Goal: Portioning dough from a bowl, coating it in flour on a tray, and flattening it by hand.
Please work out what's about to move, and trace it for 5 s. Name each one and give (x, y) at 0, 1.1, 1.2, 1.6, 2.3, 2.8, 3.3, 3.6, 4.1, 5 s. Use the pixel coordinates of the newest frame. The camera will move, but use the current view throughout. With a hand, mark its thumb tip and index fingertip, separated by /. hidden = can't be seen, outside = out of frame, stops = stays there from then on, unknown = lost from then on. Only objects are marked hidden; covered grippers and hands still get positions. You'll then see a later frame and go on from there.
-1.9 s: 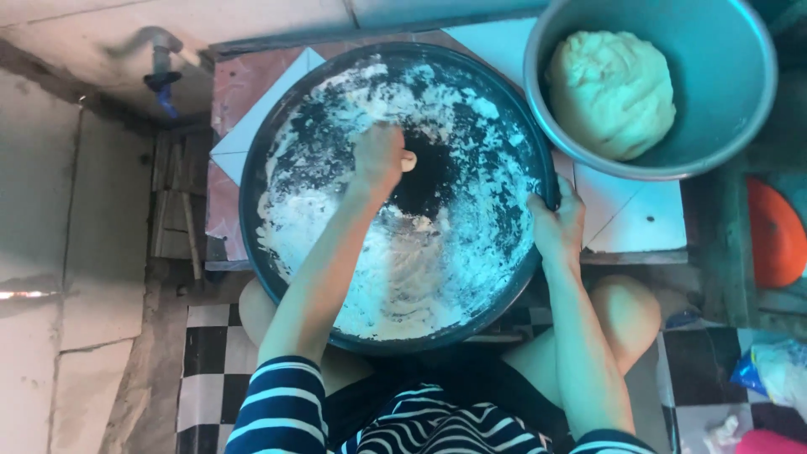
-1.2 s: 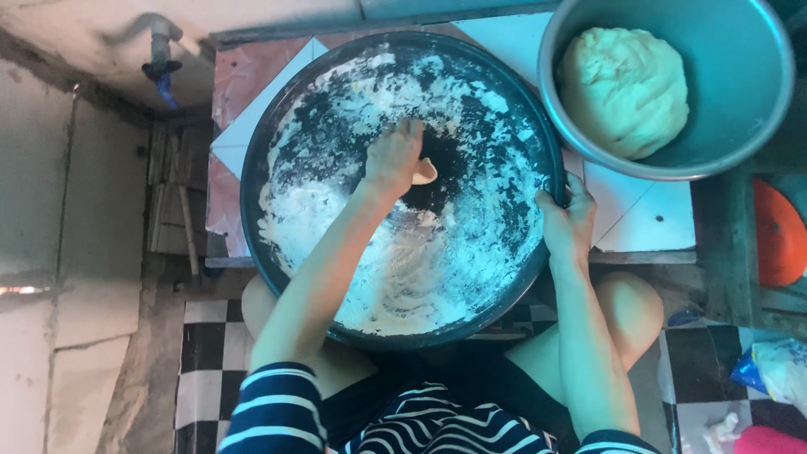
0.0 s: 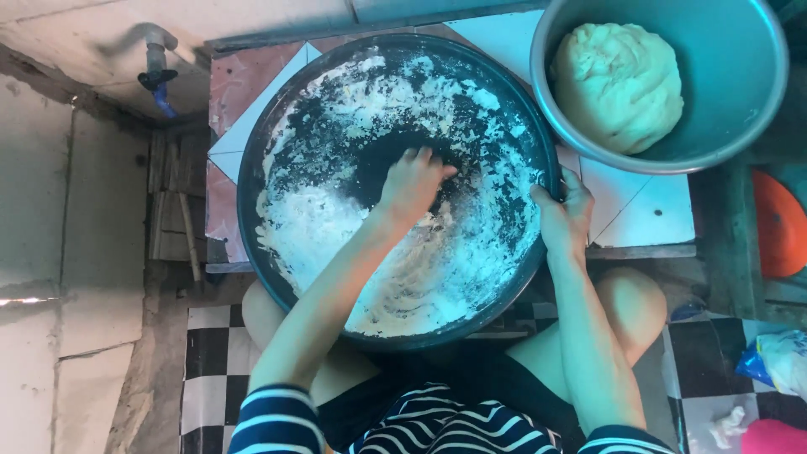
small dough piece: hidden (420, 169) (417, 165) (422, 169) (423, 189) (431, 161) (420, 178) (432, 167) (425, 186) (402, 166)
left hand: (450, 168)/(432, 170) (406, 177)/(411, 160) (402, 166)/(401, 158) (418, 167)/(410, 153) (424, 187)/(420, 186) (440, 150)/(428, 149) (417, 172)/(417, 137) (437, 156)/(422, 162) (411, 196)/(416, 190) (387, 180)/(394, 165)

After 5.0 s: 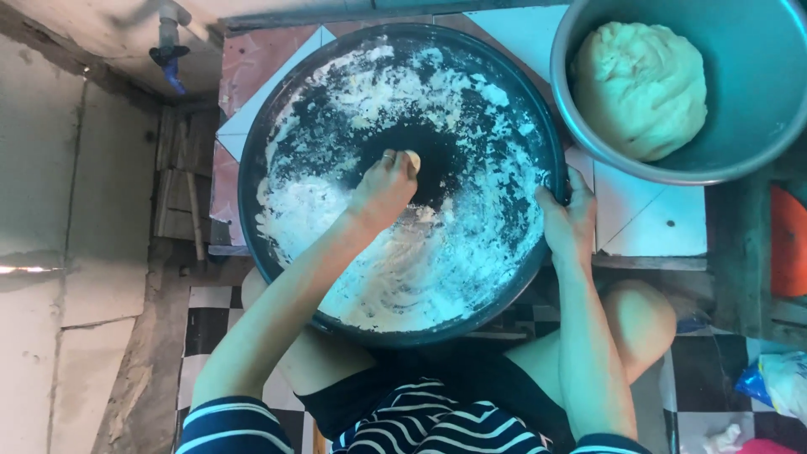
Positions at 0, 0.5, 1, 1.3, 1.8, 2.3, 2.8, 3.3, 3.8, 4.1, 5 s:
small dough piece: (411, 161) (420, 160) (429, 184) (423, 168) (423, 165) (429, 162) (409, 153) (420, 150) (433, 180) (435, 157) (442, 153)
left hand: (394, 175)/(403, 160) (430, 157)/(416, 143) (425, 191)/(427, 183) (427, 161)/(418, 116) (416, 171)/(414, 166) (431, 154)/(420, 125) (392, 173)/(401, 153) (424, 146)/(410, 131) (430, 189)/(429, 190) (437, 149)/(427, 131) (441, 142)/(436, 118)

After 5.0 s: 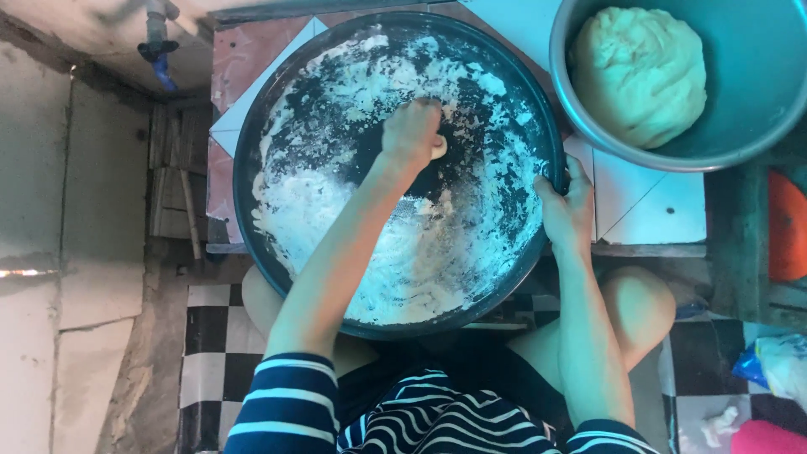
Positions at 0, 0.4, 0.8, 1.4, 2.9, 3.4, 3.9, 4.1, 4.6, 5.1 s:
small dough piece: (436, 148) (427, 165) (432, 162) (439, 177) (432, 141) (427, 163) (432, 139) (421, 171) (426, 125) (429, 173)
left hand: (435, 137)/(430, 113) (424, 177)/(426, 169) (428, 154)/(424, 123) (429, 185)/(430, 180) (426, 138)/(425, 133) (429, 170)/(421, 161) (434, 152)/(433, 138) (421, 180)/(422, 172) (414, 122)/(415, 113) (423, 175)/(423, 180)

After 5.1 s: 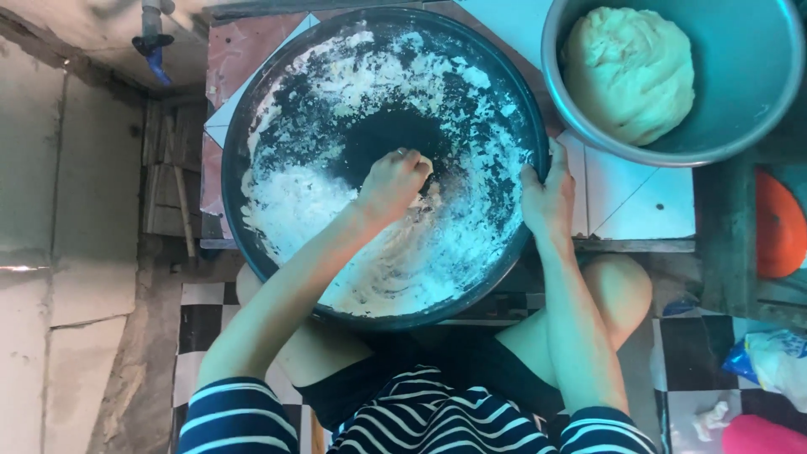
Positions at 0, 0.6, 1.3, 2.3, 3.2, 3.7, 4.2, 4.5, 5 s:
small dough piece: (424, 166) (424, 141) (430, 140) (425, 142) (422, 126) (427, 150) (419, 142) (417, 166) (427, 143)
left hand: (418, 169)/(417, 174) (418, 158)/(426, 149) (438, 128)/(425, 132) (429, 144)/(425, 133) (423, 128)/(417, 121) (428, 145)/(413, 125) (424, 155)/(412, 139) (413, 172)/(404, 170) (431, 141)/(420, 146)

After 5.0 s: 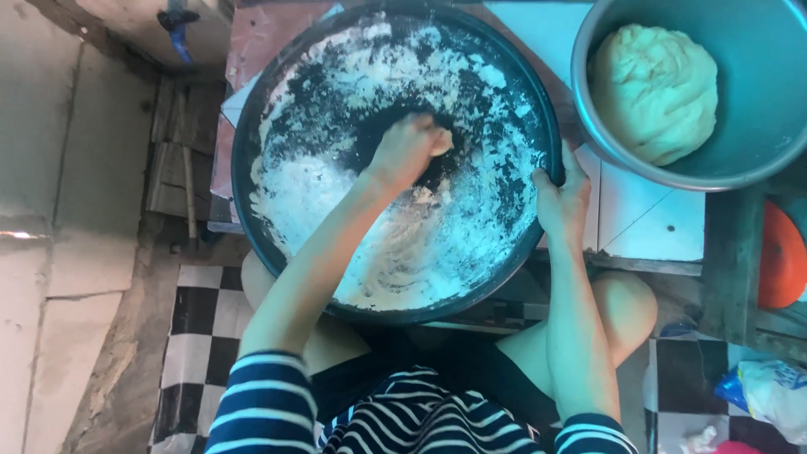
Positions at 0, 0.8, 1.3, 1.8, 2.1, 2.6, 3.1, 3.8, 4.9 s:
small dough piece: (440, 141) (447, 140) (438, 158) (443, 141) (416, 129) (423, 131) (436, 156) (429, 133) (433, 156)
left hand: (445, 139)/(433, 143) (447, 130)/(434, 146) (442, 168)/(428, 162) (446, 143)/(437, 138) (405, 143)/(407, 133) (433, 118)/(419, 113) (440, 163)/(434, 160) (433, 147)/(426, 127) (426, 164)/(427, 155)

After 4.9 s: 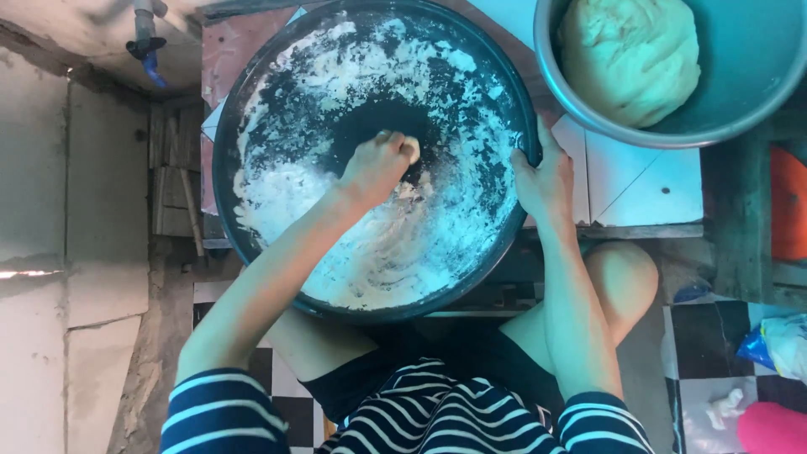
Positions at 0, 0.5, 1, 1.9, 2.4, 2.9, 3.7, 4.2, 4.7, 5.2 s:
small dough piece: (410, 150) (412, 129) (412, 147) (415, 144) (413, 132) (399, 145) (398, 136) (403, 137) (408, 123) (415, 150)
left hand: (405, 159)/(403, 150) (399, 119)/(401, 109) (408, 160)/(403, 149) (414, 147)/(407, 145) (416, 152)/(416, 129) (402, 143)/(393, 140) (391, 134)/(386, 132) (407, 149)/(399, 134) (408, 111)/(398, 107) (401, 154)/(403, 155)

